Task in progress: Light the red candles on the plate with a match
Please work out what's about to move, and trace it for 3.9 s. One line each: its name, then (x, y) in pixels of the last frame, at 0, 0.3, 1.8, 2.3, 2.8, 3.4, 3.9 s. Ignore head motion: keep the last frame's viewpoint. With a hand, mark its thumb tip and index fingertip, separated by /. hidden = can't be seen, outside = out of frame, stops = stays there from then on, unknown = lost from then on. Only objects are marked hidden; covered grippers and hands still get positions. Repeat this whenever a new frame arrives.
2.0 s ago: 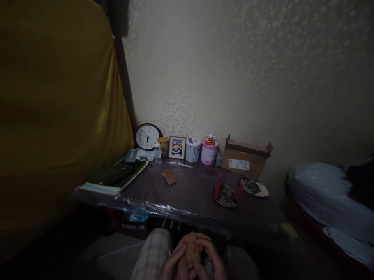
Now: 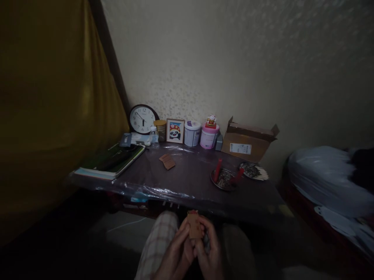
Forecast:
brown cardboard matchbox: (194, 226) (194, 227) (194, 248) (194, 250) (194, 255) (192, 258) (190, 259)
left hand: (187, 225)/(192, 217) (190, 224)/(194, 215) (189, 239)/(197, 238) (188, 241)/(199, 240) (189, 245)/(199, 237) (188, 246)/(198, 241) (188, 246)/(196, 244)
right hand: (196, 234)/(196, 220) (196, 234)/(196, 220) (202, 229)/(199, 230) unknown

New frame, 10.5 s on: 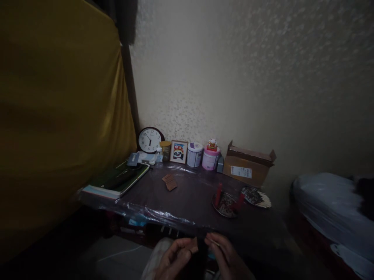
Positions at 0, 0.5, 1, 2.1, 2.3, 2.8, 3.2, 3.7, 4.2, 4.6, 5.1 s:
brown cardboard matchbox: (192, 246) (193, 236) (195, 233) (195, 232) (195, 233) (196, 234) (196, 234) (196, 234) (196, 234) (197, 233) (198, 228)
wooden matchstick: (213, 241) (212, 232) (207, 231) (205, 232) (205, 232) (205, 232) (206, 232) (206, 232) (205, 232) (206, 232) (209, 225)
left hand: (187, 249)/(191, 243) (190, 240)/(192, 233) (192, 236)/(193, 232) (193, 238)/(195, 232) (193, 239)/(194, 232) (194, 241)/(194, 232) (194, 240)/(194, 232) (194, 241)/(194, 232) (194, 239)/(195, 233) (193, 237)/(194, 232) (193, 232)/(195, 229)
right hand: (215, 252)/(205, 241) (217, 239)/(209, 232) (213, 234)/(206, 231) (208, 237)/(203, 236) (208, 238)/(203, 235) (209, 239)/(204, 235) (209, 238)/(204, 235) (209, 239)/(204, 237) (209, 238)/(204, 236) (211, 238)/(204, 236) (217, 232)/(211, 231)

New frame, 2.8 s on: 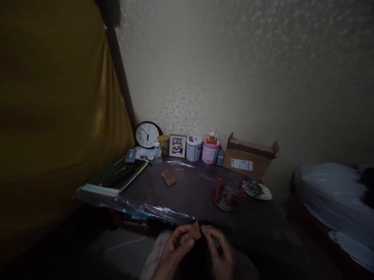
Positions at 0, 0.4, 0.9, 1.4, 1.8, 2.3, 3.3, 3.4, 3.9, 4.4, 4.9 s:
brown cardboard matchbox: (195, 232) (195, 232) (195, 232) (195, 232) (196, 231) (197, 226) stops
wooden matchstick: (205, 229) (205, 229) (205, 229) (204, 229) (205, 230) (208, 223) (213, 220) (210, 222) (207, 225) (208, 225) (215, 216)
left hand: (193, 239)/(193, 230) (192, 239)/(193, 229) (193, 240)/(193, 230) (193, 238)/(194, 231) (192, 236)/(193, 230) (192, 230)/(194, 227) (196, 228)/(196, 225) stops
right hand: (208, 236)/(203, 233) (208, 235)/(203, 233) (208, 236)/(203, 234) (208, 235)/(203, 233) (210, 235)/(203, 233) (216, 230)/(210, 229) (218, 223)/(215, 223) (215, 226)/(212, 227) (210, 231)/(207, 230) (216, 231)/(210, 229) (218, 220)/(214, 219)

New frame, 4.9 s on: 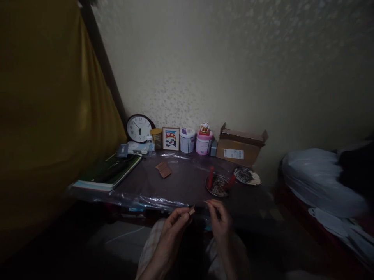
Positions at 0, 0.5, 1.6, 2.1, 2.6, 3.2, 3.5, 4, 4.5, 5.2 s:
brown cardboard matchbox: (192, 211) (191, 212) (184, 211) (178, 210) (177, 212) (177, 212) (177, 213) (177, 215) (176, 219) (174, 220)
wooden matchstick: (207, 202) (199, 209) hidden hidden hidden (215, 195) (217, 195) stops
left hand: (189, 214)/(190, 211) (188, 214)/(190, 211) (181, 214)/(181, 209) (174, 213)/(176, 207) (174, 215)/(175, 210) (175, 214)/(176, 211) (175, 215)/(177, 212) (175, 217)/(176, 214) (173, 221)/(174, 217) (172, 223)/(174, 219)
right hand: (210, 205)/(207, 205) (205, 213)/(201, 214) unknown

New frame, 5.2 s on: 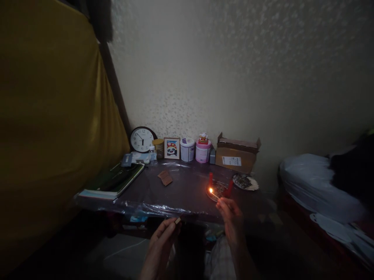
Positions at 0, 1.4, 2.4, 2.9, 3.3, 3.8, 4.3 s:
wooden matchstick: (214, 195) (221, 175) (216, 174) stops
left hand: (175, 222)/(177, 220) (178, 218)/(178, 218) stops
right hand: (219, 201)/(221, 201) (225, 177)/(225, 179) (221, 174)/(220, 177) stops

